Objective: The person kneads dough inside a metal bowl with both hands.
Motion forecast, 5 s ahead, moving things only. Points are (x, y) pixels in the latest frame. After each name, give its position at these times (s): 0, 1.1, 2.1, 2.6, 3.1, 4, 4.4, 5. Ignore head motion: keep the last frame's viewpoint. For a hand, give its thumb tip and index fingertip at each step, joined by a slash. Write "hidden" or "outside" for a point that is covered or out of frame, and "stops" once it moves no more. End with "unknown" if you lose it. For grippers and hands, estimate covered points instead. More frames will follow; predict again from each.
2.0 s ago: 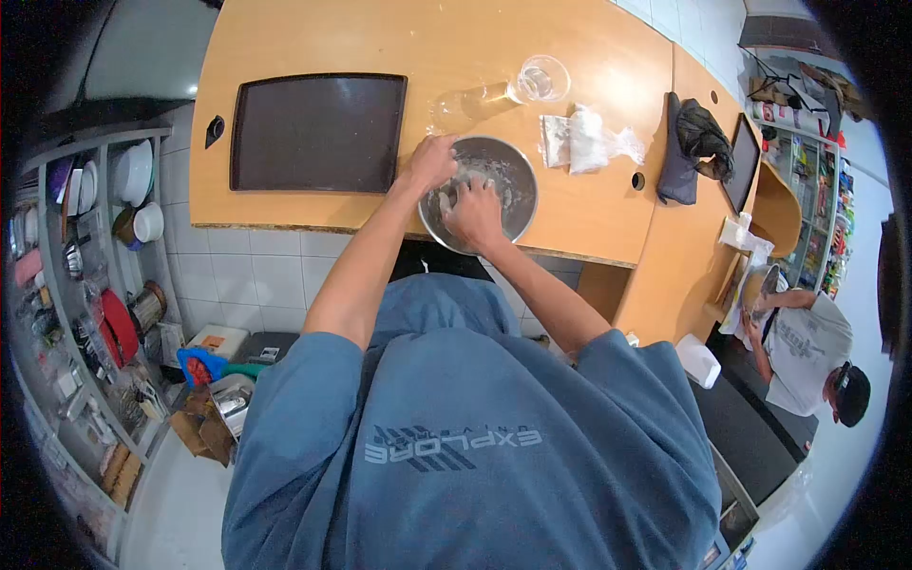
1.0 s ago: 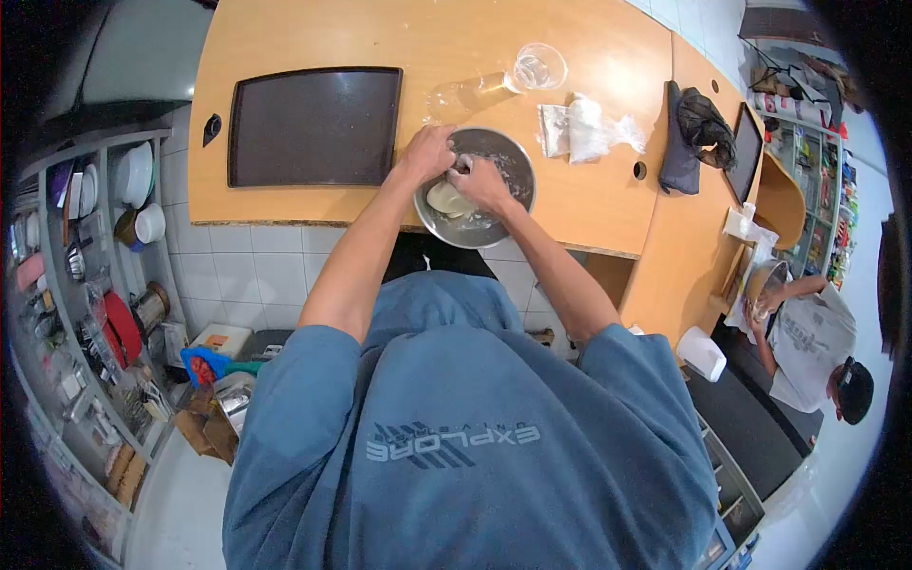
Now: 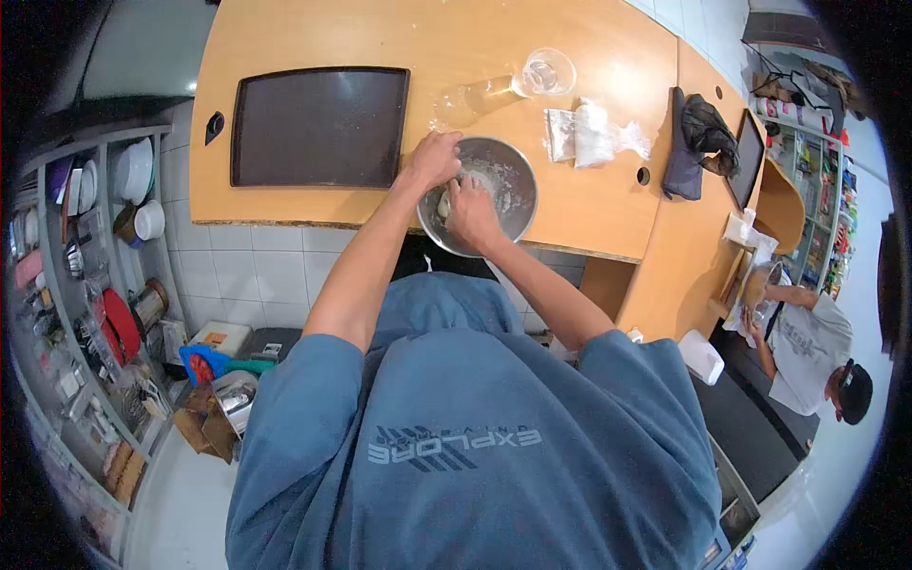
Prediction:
pale dough lump: (447, 207) (442, 209) (467, 209) (454, 204) (458, 206) (451, 209) (462, 206) (457, 199)
right hand: (453, 210)/(455, 187) (438, 202)/(448, 192) (465, 182)/(477, 187) (452, 192)/(462, 189) (453, 171)/(462, 174) (450, 202)/(455, 187) (455, 178)/(467, 179) (449, 211)/(456, 186)

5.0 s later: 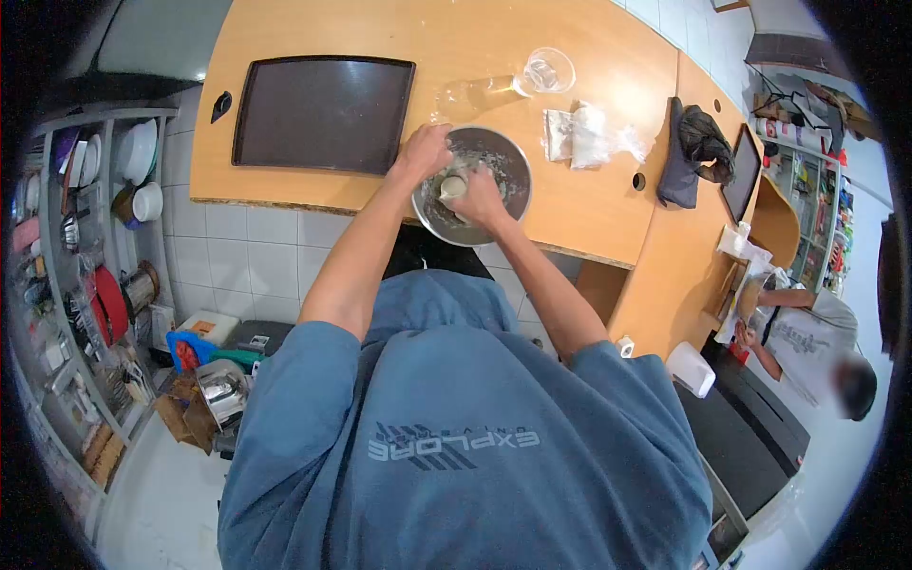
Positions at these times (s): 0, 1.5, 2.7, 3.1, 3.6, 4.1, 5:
pale dough lump: (453, 190) (468, 204) (459, 197) (435, 208) (434, 197) (462, 197) (451, 193)
right hand: (444, 200)/(453, 177) (455, 206)/(465, 199) (460, 165)/(469, 163) (428, 207)/(445, 189) (431, 186)/(444, 176) (449, 189)/(462, 179) (444, 166)/(454, 164)

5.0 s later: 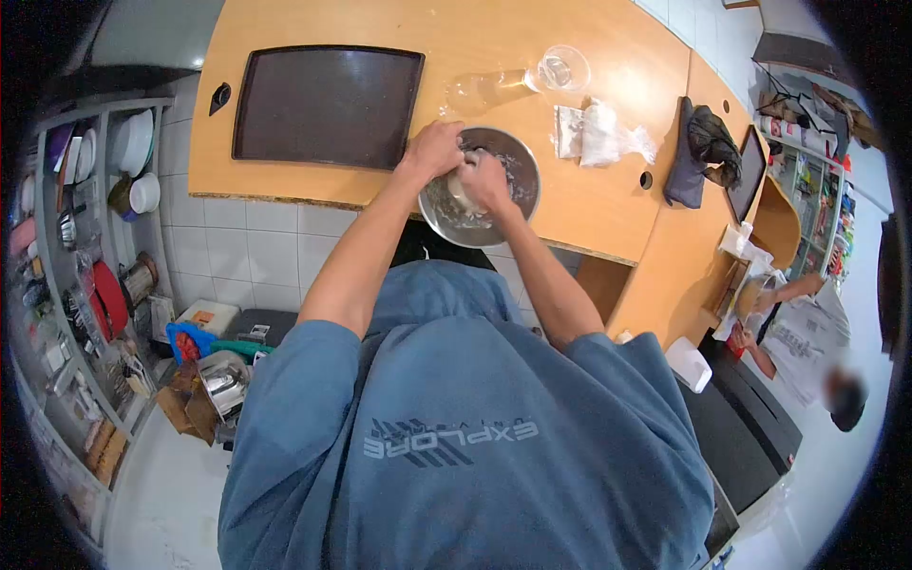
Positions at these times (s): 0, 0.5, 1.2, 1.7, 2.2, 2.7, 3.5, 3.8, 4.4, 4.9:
pale dough lump: (460, 190) (477, 201) (448, 196) (466, 199) (456, 197) (457, 196) (457, 192) (454, 196) (463, 199) (448, 197)
right hand: (454, 163)/(463, 160) (461, 189)/(471, 185) (445, 178)/(456, 167) (470, 155)/(470, 157) (454, 176)/(464, 173) (452, 169)/(460, 165) (455, 173)/(462, 169) (449, 172)/(457, 163) (461, 162)/(466, 163) (447, 185)/(455, 174)

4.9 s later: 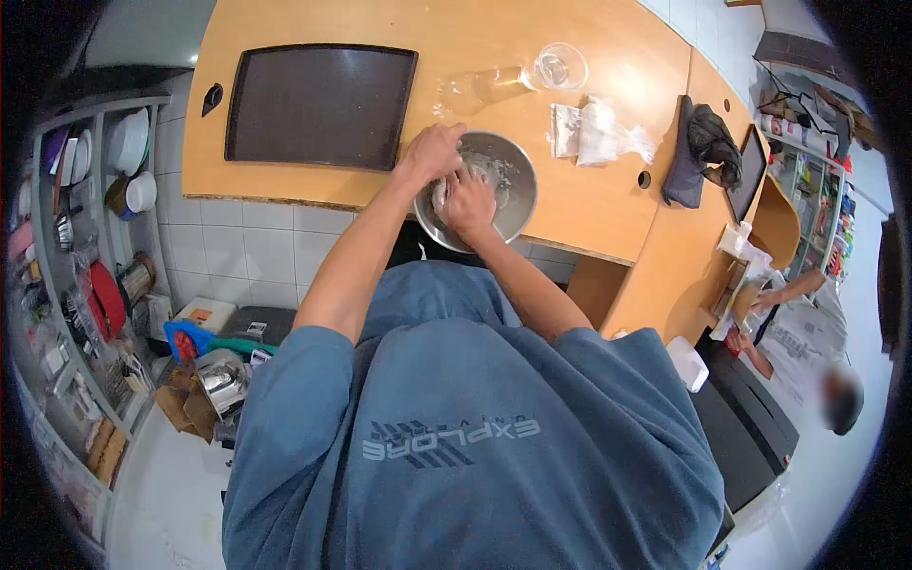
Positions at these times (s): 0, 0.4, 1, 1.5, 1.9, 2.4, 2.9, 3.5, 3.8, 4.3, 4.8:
pale dough lump: (442, 198) (446, 201) (454, 196) (461, 196) (457, 199) (446, 202) (462, 201) (438, 200) (438, 197) (453, 192) (462, 193)
left hand: (454, 150)/(458, 139) (455, 149)/(459, 138) (448, 150)/(451, 137) (446, 148)/(446, 137) (444, 148)/(448, 138) (448, 150)/(445, 142) (441, 152)/(443, 143) stops
right hand: (441, 186)/(449, 174) (436, 171)/(450, 162) (460, 185)/(480, 169) (469, 190)/(473, 179) (455, 173)/(461, 165) (444, 169)/(453, 167) (456, 160)/(462, 165) (435, 190)/(445, 177) (435, 182)/(443, 168) (449, 191)/(469, 173) (454, 199)/(469, 183)

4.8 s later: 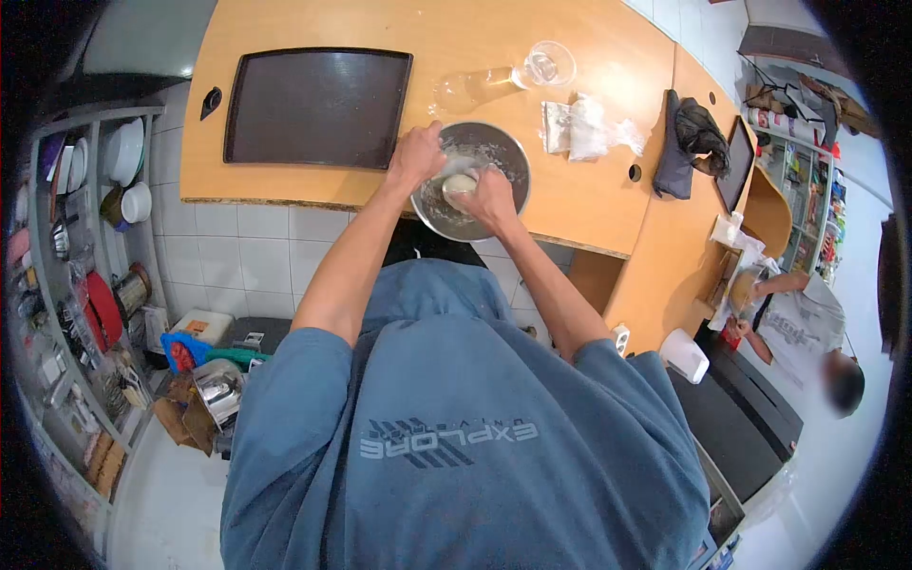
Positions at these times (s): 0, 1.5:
right hand: (452, 194)/(465, 179) (444, 169)/(465, 170)

